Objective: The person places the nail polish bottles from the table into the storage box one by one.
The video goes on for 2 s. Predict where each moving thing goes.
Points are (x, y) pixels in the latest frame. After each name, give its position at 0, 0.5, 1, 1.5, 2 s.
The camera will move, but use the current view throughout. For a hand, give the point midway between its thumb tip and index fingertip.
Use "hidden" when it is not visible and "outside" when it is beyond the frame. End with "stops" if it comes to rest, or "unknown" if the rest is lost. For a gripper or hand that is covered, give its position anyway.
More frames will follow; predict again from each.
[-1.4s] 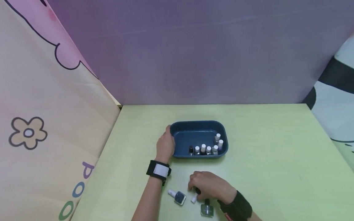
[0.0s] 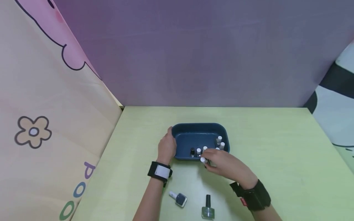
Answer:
small dark nail polish bottle with white cap: (205, 161) (212, 146) (214, 141) stops
right hand: (204, 162) (211, 148) (213, 141) stops

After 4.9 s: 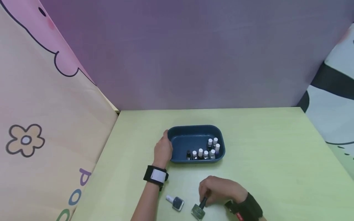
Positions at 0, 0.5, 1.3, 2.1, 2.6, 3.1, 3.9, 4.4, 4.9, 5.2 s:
green nail polish bottle with black cap: (200, 209) (199, 201) (196, 174) (205, 143) (207, 142) (207, 145) (202, 145) stops
right hand: (204, 204) (202, 197) (201, 173) (209, 145) (208, 142) (207, 143) (200, 143) (179, 170) (171, 197) (170, 200)

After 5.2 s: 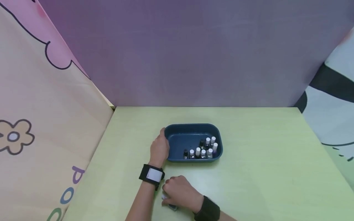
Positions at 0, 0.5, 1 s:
square navy nail polish bottle with white cap: (171, 204) (168, 196) (179, 176)
right hand: (167, 200) (173, 194) (182, 180)

